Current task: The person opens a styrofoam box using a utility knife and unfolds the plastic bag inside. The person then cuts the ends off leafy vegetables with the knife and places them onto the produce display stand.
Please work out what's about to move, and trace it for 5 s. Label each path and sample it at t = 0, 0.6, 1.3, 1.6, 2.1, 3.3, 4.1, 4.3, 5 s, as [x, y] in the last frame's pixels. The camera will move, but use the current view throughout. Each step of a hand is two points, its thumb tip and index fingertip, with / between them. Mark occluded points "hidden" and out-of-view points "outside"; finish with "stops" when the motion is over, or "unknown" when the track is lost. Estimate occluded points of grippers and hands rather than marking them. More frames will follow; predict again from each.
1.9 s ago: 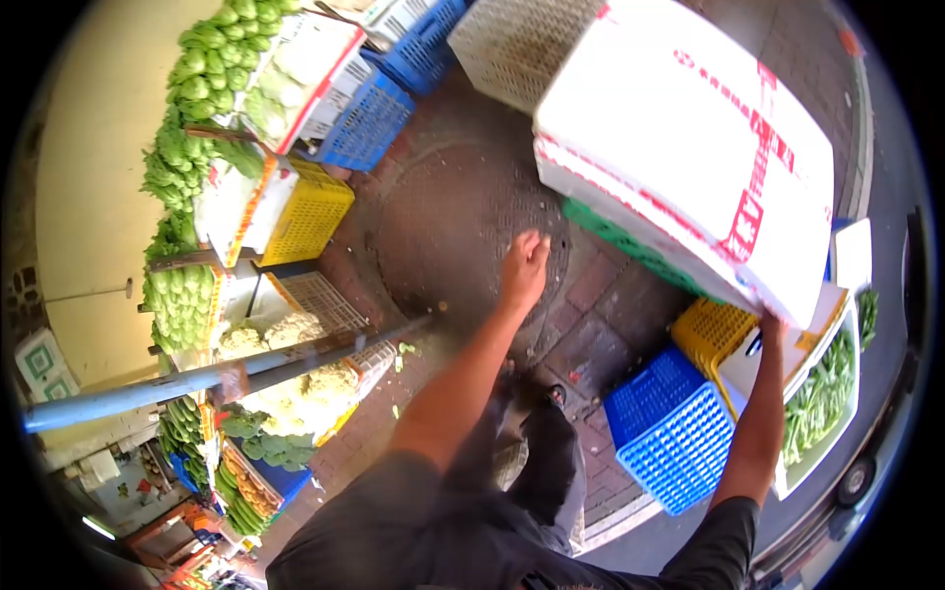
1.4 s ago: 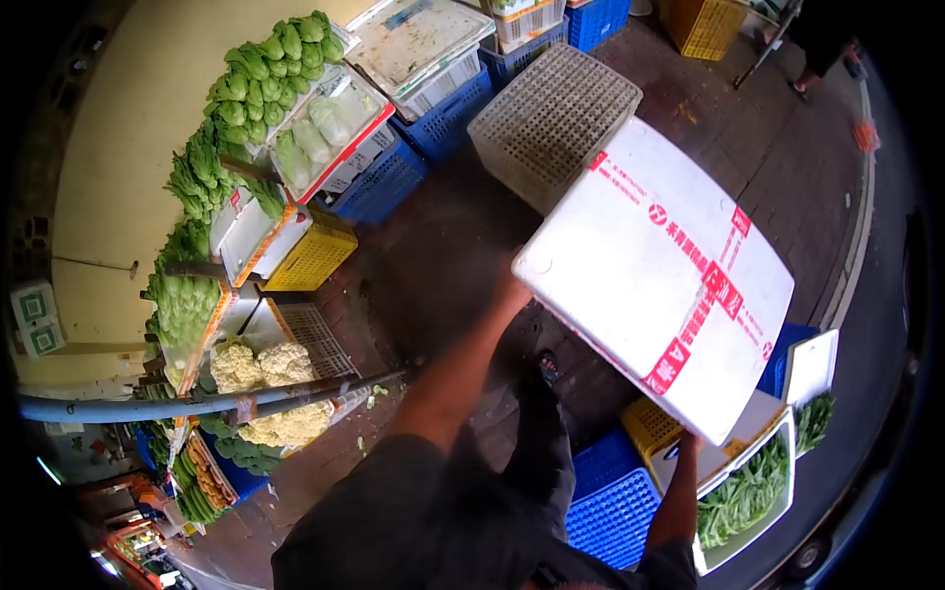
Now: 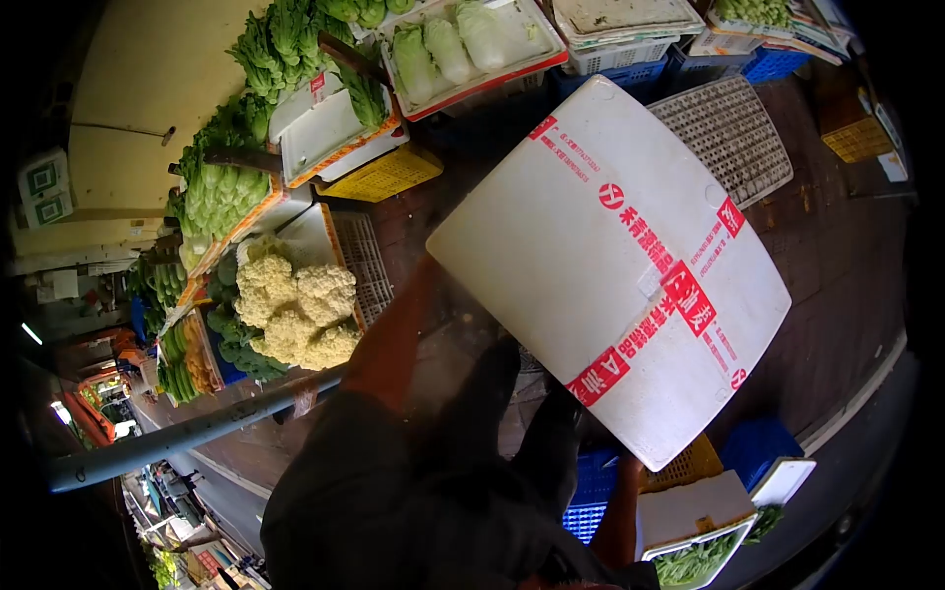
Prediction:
white styrofoam box: [598, 302] [602, 220] stops
white styrofoam lid with red tape: [613, 265] [622, 197] [749, 87] stops
blue utility knife: hidden hidden [728, 372] [709, 307] [646, 152] outside outside outside [556, 80]
blue plastic liner bag: hidden [534, 254] [534, 254] [619, 176] [598, 169] [603, 104] [523, 126] [513, 97] [510, 102]
left hand: [473, 241]/[477, 218] [463, 93]/[470, 76] [564, 179]/[557, 170] [594, 161]/[587, 145] [577, 147]/[569, 143] [419, 109]/[424, 112] [461, 114]/[445, 99] [450, 72]/[431, 61] [466, 116]/[459, 108]
right hand: [626, 428]/[648, 417] [629, 407]/[650, 394] [742, 335]/[739, 329] [703, 275]/[707, 267] [641, 164]/[652, 162] outside [576, 78]/[574, 70] [609, 3]/outside [553, 79]/[559, 79]

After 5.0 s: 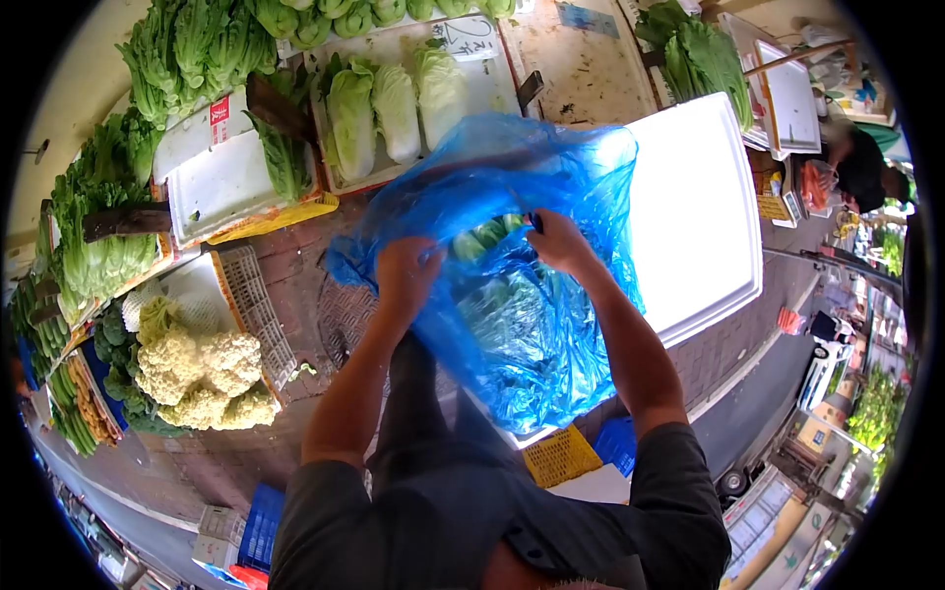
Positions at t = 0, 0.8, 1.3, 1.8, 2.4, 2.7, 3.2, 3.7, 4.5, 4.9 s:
blue utility knife: [534, 223] [585, 162] [591, 161] [604, 202] [642, 335] [655, 350] [666, 367] [654, 380] [634, 361] [617, 389]
blue plastic liner bag: [502, 273] [507, 271] [519, 269] [539, 271] [537, 294] [543, 322] [563, 344] [550, 340] [512, 310] [525, 303]
left hand: [437, 255]/[428, 239] [375, 259]/[366, 250] [561, 143]/[561, 139] [572, 143]/[564, 151] [510, 257]/[505, 246] [501, 384]/[489, 369] [548, 465]/[549, 450] [551, 464]/[536, 441] [466, 422]/[470, 425] [423, 383]/[424, 383]
right hand: [535, 225]/[536, 218] [564, 139]/[569, 145] [576, 153]/[571, 149] [602, 213]/[600, 202] [646, 333]/[646, 332] [664, 354]/[663, 353] [662, 366]/[663, 355] [651, 378]/[649, 367] [634, 351]/[626, 341] [630, 374]/[625, 373]

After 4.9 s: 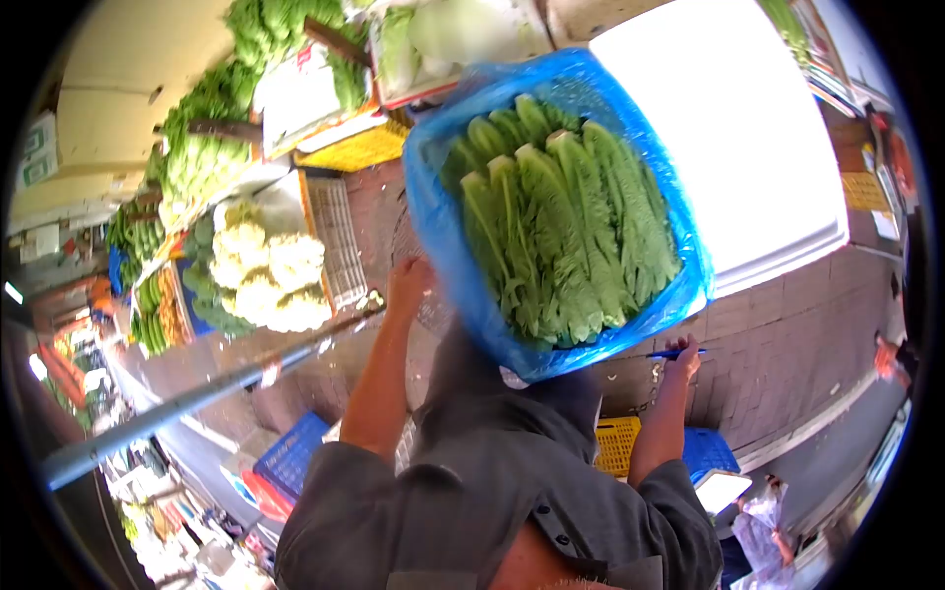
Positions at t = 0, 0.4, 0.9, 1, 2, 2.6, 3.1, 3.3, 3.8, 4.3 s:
blue utility knife: [675, 353] [680, 363] [547, 440] [546, 443] [630, 406] [508, 360] [472, 396] [448, 373] [428, 297] [401, 310]
white plastic basket of bags and trimmings: [364, 454] [364, 454] [364, 454] [364, 454] [364, 454] [364, 454] [364, 454] [364, 454] [366, 432] [360, 413]
left hand: [425, 259]/[429, 263] [584, 114]/[582, 105] [601, 53]/[595, 49] [579, 30]/[570, 32] [408, 373]/[410, 374] [427, 455]/[432, 454] [387, 447]/[393, 445] [374, 452]/[379, 450] [378, 442]/[382, 445] [384, 421]/[390, 423]
right hand: [692, 334]/[686, 334] [682, 339]/[679, 337] [543, 427]/[540, 429] [546, 426]/[543, 428] [620, 400]/[624, 397] [500, 360]/[502, 355] [468, 406]/[476, 402] [443, 380]/[452, 374] [430, 297]/[422, 292] [400, 311]/[393, 303]

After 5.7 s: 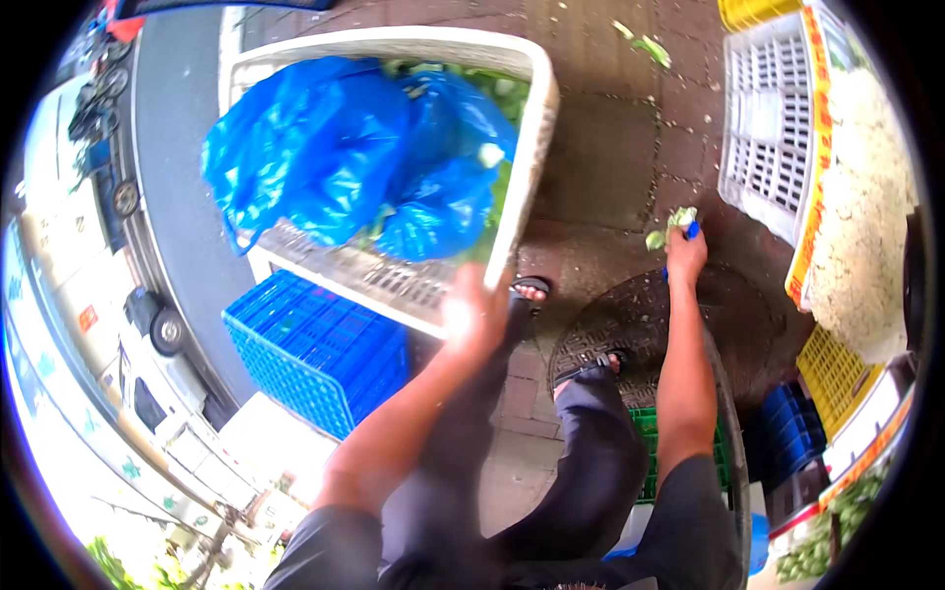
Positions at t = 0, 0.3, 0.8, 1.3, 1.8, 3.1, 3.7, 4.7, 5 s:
blue utility knife: [690, 233] [582, 295] [512, 222] [536, 309] hidden outside outside outside outside
white plastic basket of bags and trimmings: [391, 177] [384, 175] [384, 169] [406, 193] [494, 276] [534, 280] stops
pale green vegetable scraps: [672, 227] [558, 259] [488, 190] [488, 190] [488, 190] hidden hidden hidden hidden
left hand: [499, 279]/[485, 274] [506, 286]/[487, 277] [505, 285]/[485, 273] [515, 363]/[498, 342] [479, 467]/[492, 454] [745, 586]/[755, 571] [778, 527]/[773, 520] [750, 580]/[753, 570] [737, 575]/[747, 557]
right hand: [675, 226]/[676, 230] [544, 278]/[549, 275] [485, 224]/[522, 201] [519, 317]/[550, 300] [583, 433]/[598, 431] outside outside outside outside/[605, 587]

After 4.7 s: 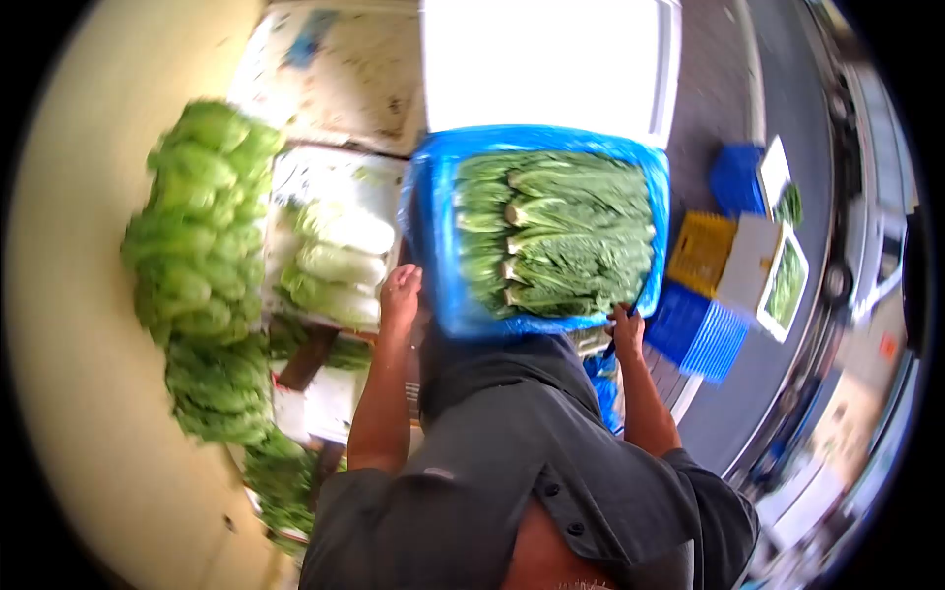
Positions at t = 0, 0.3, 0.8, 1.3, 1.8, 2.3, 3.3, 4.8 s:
blue utility knife: [620, 327] [608, 355] [564, 364] [567, 365] [571, 366] [576, 368] [576, 363] [665, 392]
white plastic basket of bags and trimmings: [598, 381] [598, 381] [578, 383] [575, 365] [586, 360] stops
long green lettuce head: [573, 273] [573, 273] hidden hidden hidden [563, 252] [604, 256] [597, 350]
left hand: [417, 271]/[412, 266] [430, 241]/[417, 243] [457, 235]/[446, 238] [465, 240]/[448, 245] [437, 238]/[436, 237] [519, 245]/[509, 234] [578, 266]/[573, 250] [631, 388]/[651, 367]
right hand: [618, 307]/[618, 305] [614, 345]/[611, 345] [566, 356]/[564, 358] [574, 307]/[571, 309] [593, 347]/[590, 349] [601, 352]/[587, 347] [578, 350]/[571, 344] [650, 408]/[661, 389]

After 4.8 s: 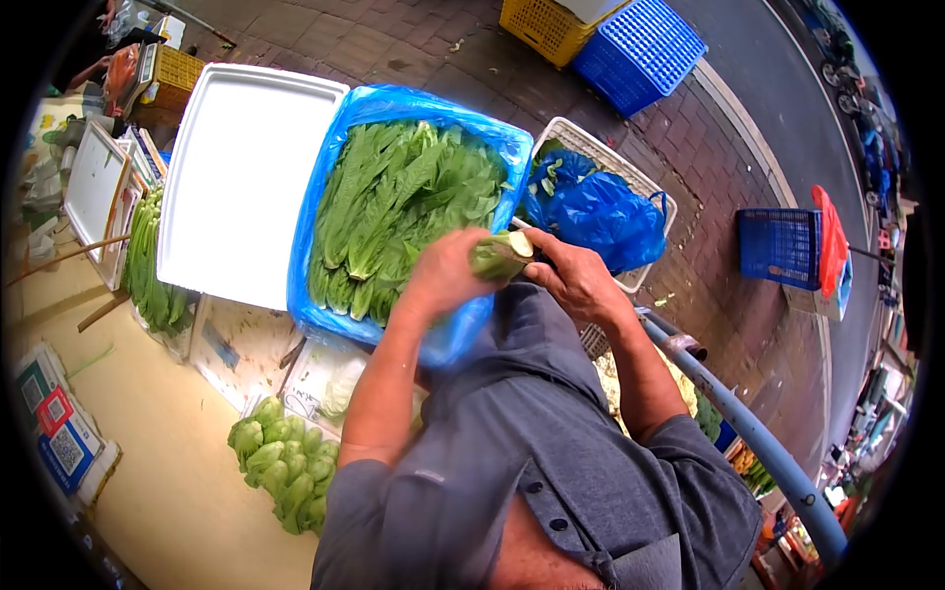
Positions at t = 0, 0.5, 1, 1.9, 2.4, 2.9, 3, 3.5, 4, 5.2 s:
blue utility knife: [529, 233] [559, 265] [616, 277] [550, 270] [552, 286] [549, 297] [550, 294] [540, 301] [545, 299] [572, 260]
long green lettuce head: [495, 258] [520, 259] [485, 249] [430, 506] [465, 487] [459, 467] [458, 472] [487, 502] [456, 464] [451, 456]
left hand: [501, 277]/[490, 238] [520, 283]/[516, 242] [502, 274]/[482, 230] [447, 517]/[420, 498] [496, 492]/[482, 480] [486, 435]/[480, 431] [488, 444]/[481, 439] [505, 477]/[496, 468] [459, 442]/[456, 436] [444, 451]/[453, 460]
right hand: [531, 270]/[527, 234] [563, 266]/[553, 242] [630, 238]/[622, 230] [532, 232]/[531, 247] [519, 258]/[525, 268] [510, 276]/[518, 282] [512, 276]/[520, 281] [511, 289]/[517, 291] [520, 291]/[521, 289] [541, 245]/[547, 240]

